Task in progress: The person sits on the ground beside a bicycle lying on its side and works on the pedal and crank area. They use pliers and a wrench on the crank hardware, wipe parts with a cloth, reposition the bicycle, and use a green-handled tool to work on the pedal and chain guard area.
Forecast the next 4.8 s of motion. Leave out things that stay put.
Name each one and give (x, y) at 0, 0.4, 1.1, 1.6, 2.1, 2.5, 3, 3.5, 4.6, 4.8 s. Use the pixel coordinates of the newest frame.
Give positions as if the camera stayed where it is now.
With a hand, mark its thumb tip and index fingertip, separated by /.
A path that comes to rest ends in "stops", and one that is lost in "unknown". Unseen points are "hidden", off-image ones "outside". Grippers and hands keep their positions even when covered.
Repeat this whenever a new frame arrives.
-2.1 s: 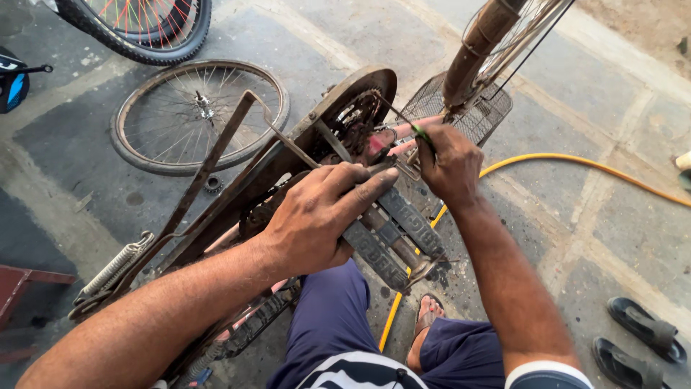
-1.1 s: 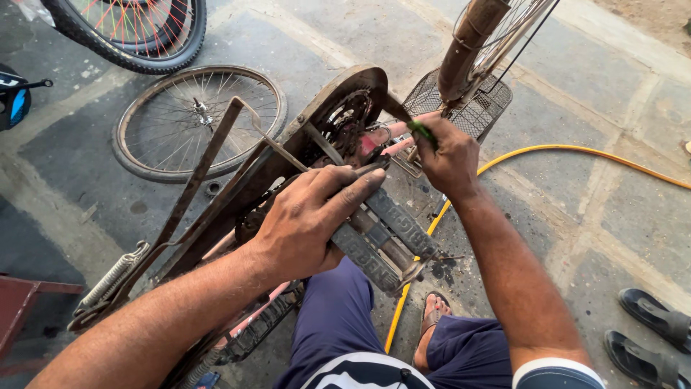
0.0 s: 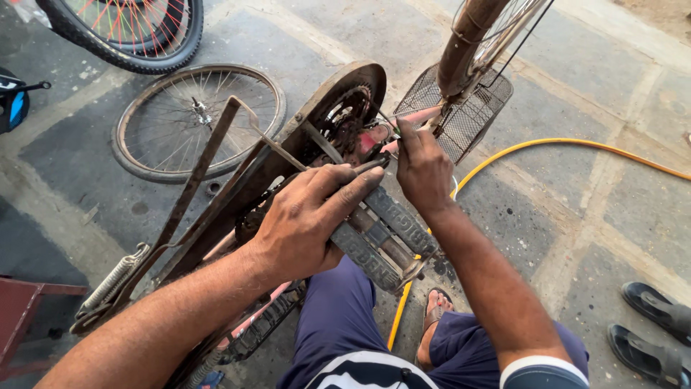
green-handled metal scraper: (390, 124) (394, 122) (395, 92) (404, 89) (381, 98) (395, 90) (414, 105) (398, 99) (399, 90) (394, 87)
black bicycle pedal with crank arm: (378, 237) (379, 237) (378, 235) (378, 235) (380, 234) (379, 233) (368, 239) (363, 238) (372, 237) (372, 238)
left hand: (357, 231)/(377, 170) (356, 231)/(377, 170) (359, 230)/(377, 167) (359, 230)/(376, 167) (362, 230)/(378, 166) (356, 230)/(378, 167) (348, 241)/(367, 187) (347, 239)/(363, 187) (354, 237)/(370, 185) (357, 239)/(371, 185)
right hand: (400, 144)/(398, 120) (405, 136)/(403, 118) (412, 76)/(406, 88) (414, 81)/(409, 92) (398, 89)/(396, 96) (403, 83)/(402, 93) (435, 112)/(431, 104) (410, 99)/(405, 96) (428, 90)/(417, 83) (421, 80)/(409, 75)

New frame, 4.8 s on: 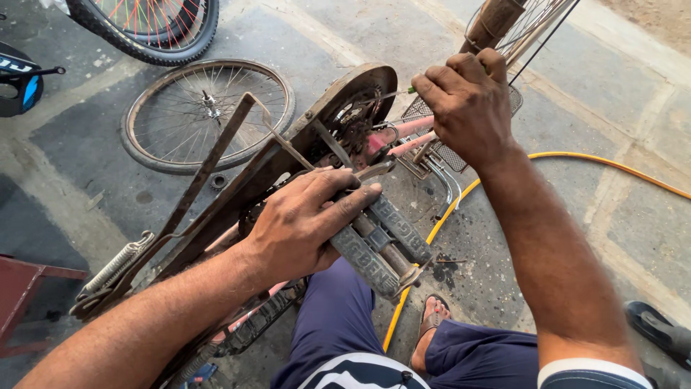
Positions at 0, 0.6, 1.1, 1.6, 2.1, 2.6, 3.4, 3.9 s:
green-handled metal scraper: (405, 92) (404, 90) (411, 93) (419, 97) (421, 108) stops
right hand: (433, 87)/(421, 81) (431, 83)/(418, 82) (440, 84)/(429, 84) (440, 105)/(440, 94) (436, 117)/(439, 106) stops

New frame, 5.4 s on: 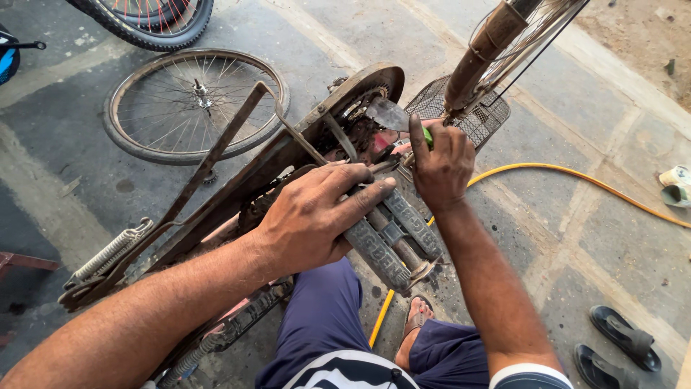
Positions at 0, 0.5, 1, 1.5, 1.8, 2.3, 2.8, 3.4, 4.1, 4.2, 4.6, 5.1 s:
green-handled metal scraper: (407, 125) (403, 126) (404, 123) (405, 123) (429, 133) (605, 159) (581, 122) (524, 147) (436, 121) (419, 112) (413, 103) (407, 100)
black bicycle pedal with crank arm: (388, 232) (387, 234) (386, 234) (386, 232) (385, 232) (492, 128) (516, 110) (481, 142) (490, 144) stops
left hand: (362, 232)/(391, 180) (363, 232)/(392, 180) (364, 232)/(391, 179) (364, 234)/(389, 181) (355, 235)/(389, 178) (438, 130)/(466, 42) (333, 115)/(326, 91) (335, 118)/(325, 100) (337, 119)/(321, 101) (335, 118)/(321, 103) (330, 118)/(318, 102) (331, 116)/(313, 109)
right hand: (419, 142)/(412, 117) (420, 145)/(409, 115) (412, 143)/(410, 120) (411, 144)/(412, 120) (436, 150)/(440, 128) (521, 179)/(546, 133) (517, 124)/(534, 119) (486, 140)/(500, 136) (446, 133)/(445, 125) (431, 119)/(426, 115) (419, 103)/(412, 99) (412, 99)/(407, 95)

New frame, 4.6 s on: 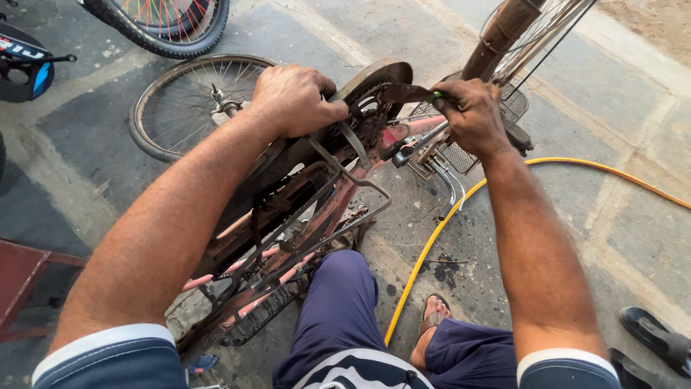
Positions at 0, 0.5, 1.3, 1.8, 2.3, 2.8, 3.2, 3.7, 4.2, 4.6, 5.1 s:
green-handled metal scraper: (423, 95) (417, 93) (418, 91) (422, 94) (416, 97) (411, 98) (402, 108) (412, 102) (416, 108) (415, 107) (410, 117)
right hand: (430, 95)/(422, 91) (422, 92)/(417, 87) (428, 96)/(425, 90) (429, 99)/(427, 90) (421, 102)/(422, 93) (420, 102)/(422, 94) (418, 109)/(416, 102) (422, 109)/(423, 104) (419, 115)/(421, 109) (437, 120)/(421, 99) (429, 124)/(419, 106)

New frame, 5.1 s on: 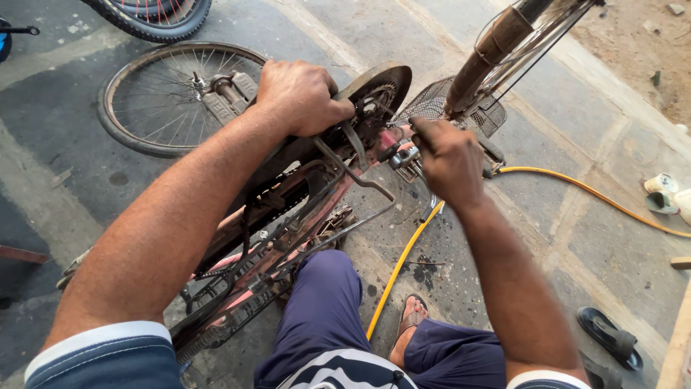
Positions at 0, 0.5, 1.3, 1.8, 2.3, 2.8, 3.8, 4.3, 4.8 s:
green-handled metal scraper: (408, 125) (419, 123) (397, 136) (395, 137) (408, 136) (414, 128) (405, 132) (406, 131) (421, 121)
left hand: (347, 112)/(327, 106) (349, 111)/(313, 108) (346, 115)/(309, 112) (347, 116)/(310, 114) (348, 115)/(312, 109) (347, 115)/(312, 111) stops
right hand: (426, 134)/(417, 115) (427, 146)/(425, 127) (411, 154)/(408, 129) (409, 155)/(407, 132) (417, 157)/(416, 134) (428, 145)/(422, 126) (424, 144)/(416, 132) (422, 143)/(419, 131) (431, 136)/(430, 125)

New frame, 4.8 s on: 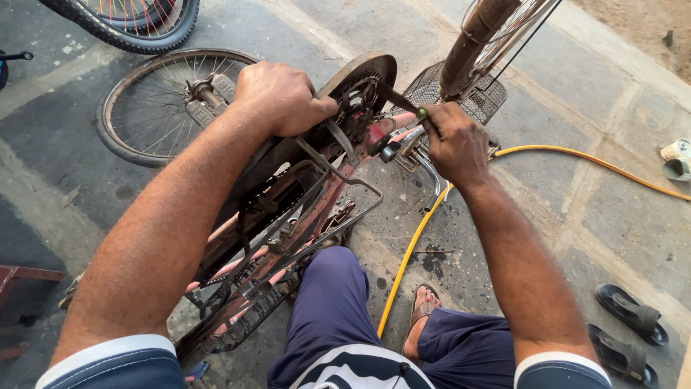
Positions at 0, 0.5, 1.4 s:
right hand: (422, 121)/(420, 110) (425, 114)/(423, 106) (434, 108)/(426, 96)

